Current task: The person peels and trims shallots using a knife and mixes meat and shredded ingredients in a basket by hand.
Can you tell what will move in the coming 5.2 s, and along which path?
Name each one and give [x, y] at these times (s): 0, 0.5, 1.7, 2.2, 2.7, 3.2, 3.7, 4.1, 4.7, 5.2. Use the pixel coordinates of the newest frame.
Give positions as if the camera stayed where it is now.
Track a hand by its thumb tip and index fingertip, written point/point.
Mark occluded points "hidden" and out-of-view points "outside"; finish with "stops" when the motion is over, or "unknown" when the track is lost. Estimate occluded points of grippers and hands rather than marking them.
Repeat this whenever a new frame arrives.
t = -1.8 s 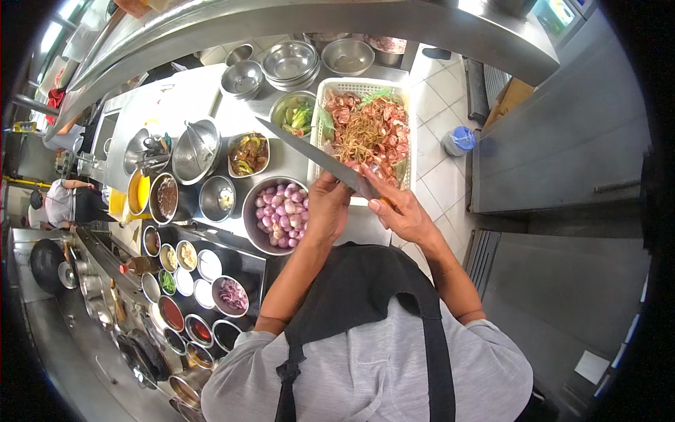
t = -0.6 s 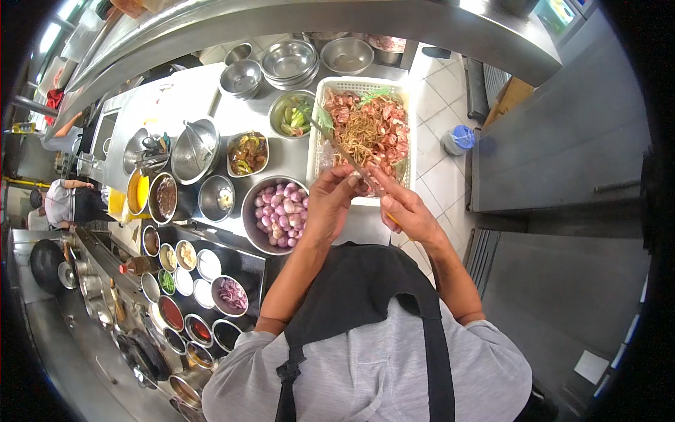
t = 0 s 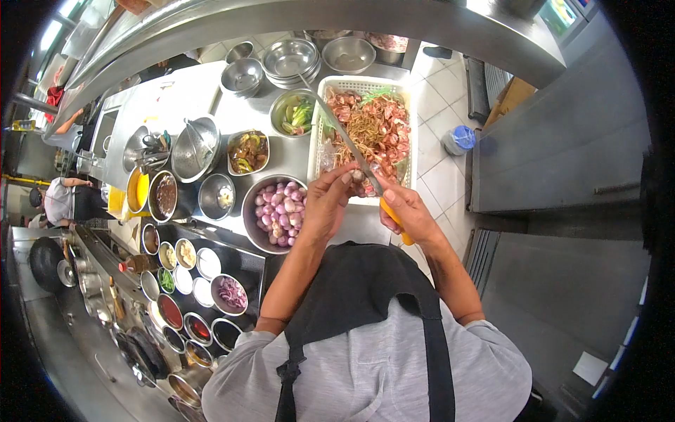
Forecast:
large knife with yellow handle: [356, 156] [366, 160] [368, 164] [338, 166] [370, 170] [360, 165] [339, 168] [345, 168] [348, 164] [361, 171]
right hand: [387, 187]/[369, 171] [387, 183]/[375, 165] [387, 186]/[380, 162] [378, 200]/[367, 169] [388, 183]/[379, 164] [384, 190]/[379, 162] [376, 203]/[366, 168] [377, 200]/[368, 171] [378, 197]/[369, 167] [381, 189]/[368, 172]

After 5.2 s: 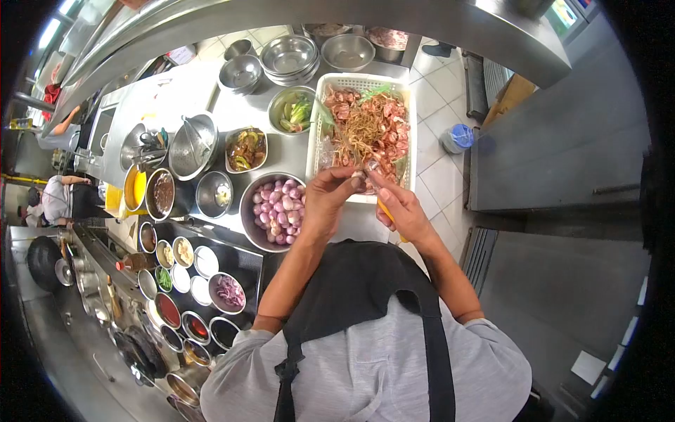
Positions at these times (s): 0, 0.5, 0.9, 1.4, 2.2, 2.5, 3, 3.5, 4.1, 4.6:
large knife with yellow handle: [361, 169] [373, 155] [354, 159] [353, 159] [378, 149] [371, 162] [341, 163] [336, 165] [359, 156] [372, 155]
small purple shallot: [358, 176] [348, 172] [349, 171] [352, 171] [350, 171] [352, 171] [342, 179] [342, 181] [357, 177] [349, 171]
left hand: [355, 176]/[353, 166] [348, 171]/[349, 159] [350, 169]/[350, 160] [352, 171]/[351, 160] [351, 172]/[350, 157] [353, 172]/[351, 158] [356, 176]/[354, 164] [355, 180]/[354, 166] [359, 182]/[357, 165] [347, 171]/[346, 153]
right hand: [380, 187]/[368, 169] [389, 179]/[379, 169] [380, 186]/[374, 164] [378, 192]/[371, 166] [394, 173]/[389, 151] [384, 182]/[378, 162] [372, 196]/[365, 166] [373, 199]/[365, 170] [385, 185]/[369, 181] [390, 179]/[381, 162]

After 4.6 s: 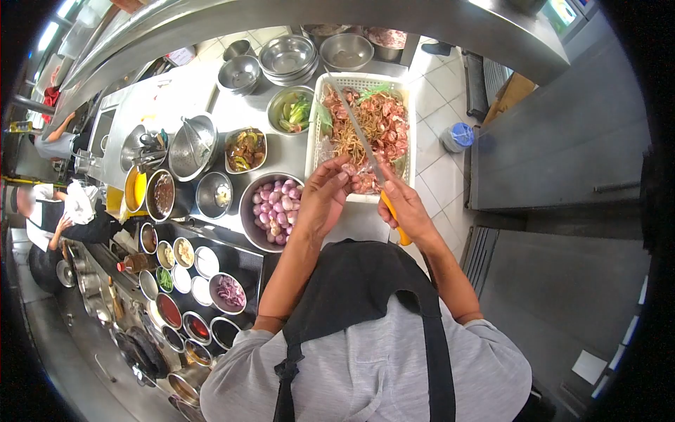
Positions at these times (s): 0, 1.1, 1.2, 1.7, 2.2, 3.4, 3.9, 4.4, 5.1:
large knife with yellow handle: [370, 155] [331, 168] [331, 168] [335, 164] [353, 154] [341, 159] [329, 167] [346, 162] [366, 164]
left hand: [345, 171]/[345, 153] [347, 177]/[346, 166] [347, 179]/[345, 167] [351, 180]/[345, 174] [358, 176]/[356, 159] [351, 176]/[348, 161] [348, 182]/[344, 166] [350, 178]/[348, 166] [345, 173]/[351, 158]
right hand: [388, 179]/[379, 162] [369, 199]/[361, 171] [369, 202]/[361, 173] [367, 200]/[362, 171] [378, 183]/[366, 169] [376, 192]/[369, 163] [367, 202]/[361, 168] [375, 192]/[364, 167] [382, 184]/[373, 163]

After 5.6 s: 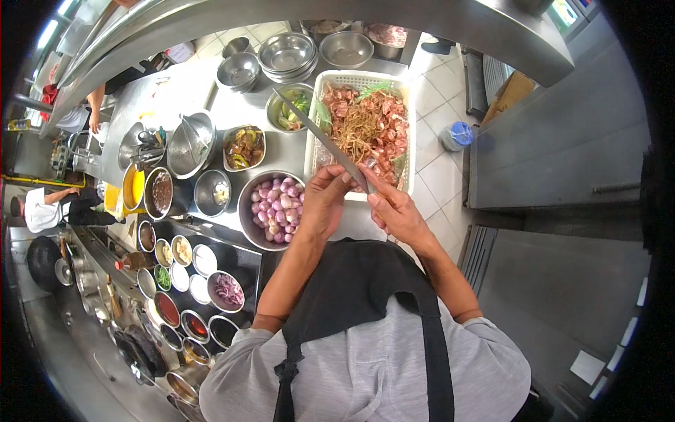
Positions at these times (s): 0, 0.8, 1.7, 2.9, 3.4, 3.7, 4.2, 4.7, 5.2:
large knife with yellow handle: [340, 156] [335, 160] [348, 159] [360, 166] [345, 159] [369, 166] [395, 154] [382, 152] [412, 152]
small purple shallot: [347, 176] [343, 177] [351, 174] [349, 173] [349, 173] [345, 174] [260, 194] hidden hidden
left hand: [343, 172]/[345, 165] [348, 172]/[347, 162] [352, 178]/[352, 165] [349, 173]/[344, 162] [348, 174]/[348, 160] [344, 175]/[343, 160] [262, 192]/[259, 187] [354, 164]/[356, 154] [371, 172]/[371, 165]
right hand: [370, 194]/[363, 163] [370, 197]/[362, 165] [372, 194]/[362, 165] [371, 190]/[360, 165] [375, 191]/[365, 162] [378, 183]/[370, 162] [398, 176]/[391, 187] [396, 171]/[384, 182] [418, 170]/[406, 159]

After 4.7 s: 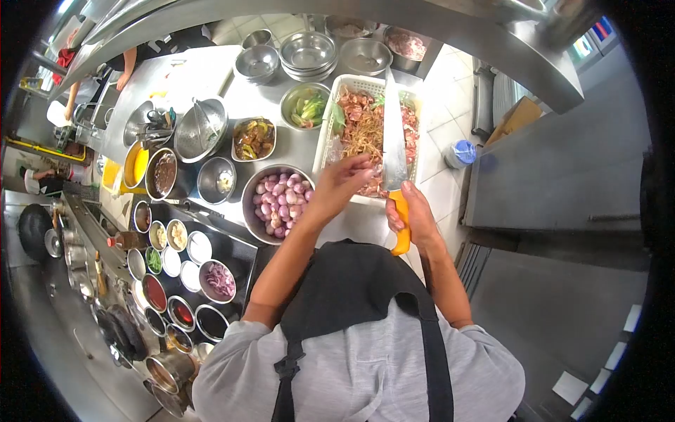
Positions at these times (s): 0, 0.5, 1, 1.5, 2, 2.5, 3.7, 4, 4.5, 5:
large knife with yellow handle: [394, 158] [423, 162] [427, 168] [427, 165] [398, 164] [373, 171] [374, 165] [383, 162] [377, 156] [383, 158]
small reddish shallot: hidden hidden hidden hidden [352, 136] [354, 156] [362, 163] [353, 157] [357, 166] [348, 160]
left hand: [368, 167]/[369, 158] [380, 177]/[381, 170] [344, 145]/[342, 142] [384, 151]/[377, 153] [357, 140]/[360, 135] [357, 153]/[354, 149] [367, 163]/[363, 156] [352, 158]/[349, 145] [357, 169]/[357, 157] [341, 158]/[346, 148]
right hand: [406, 178]/[392, 188] [427, 180]/[416, 168] [429, 183]/[419, 181] [434, 180]/[420, 191] [408, 193]/[399, 181] [389, 201]/[386, 182] [383, 185]/[381, 163] [400, 180]/[382, 182] [395, 160]/[390, 192] [396, 170]/[380, 164]

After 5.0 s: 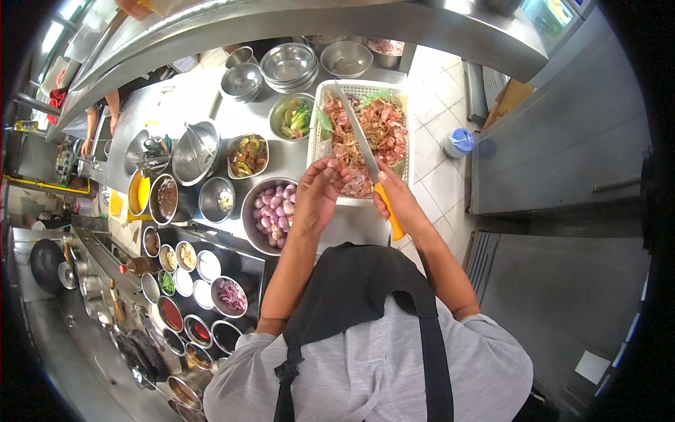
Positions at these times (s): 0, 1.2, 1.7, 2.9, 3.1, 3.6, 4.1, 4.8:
large knife with yellow handle: [369, 158] [341, 167] [342, 164] [356, 165] [364, 162] [370, 169] [335, 167] [344, 168]
small reddish shallot: [334, 166] [339, 174] [345, 172] [345, 177] [347, 176] [345, 170] [340, 179] [342, 177]
left hand: [327, 164]/[331, 153] [339, 171]/[339, 164] [349, 173]/[345, 164] [344, 173]/[342, 162] [343, 175]/[344, 165] [341, 170]/[344, 160] [340, 169]/[345, 163] [342, 174]/[346, 168]
right hand: [383, 168]/[368, 165] [373, 197]/[363, 174] [365, 190]/[356, 167] [375, 181]/[361, 168] [380, 176]/[370, 164] [381, 176]/[379, 160] [365, 195]/[359, 166] [369, 193]/[359, 172]

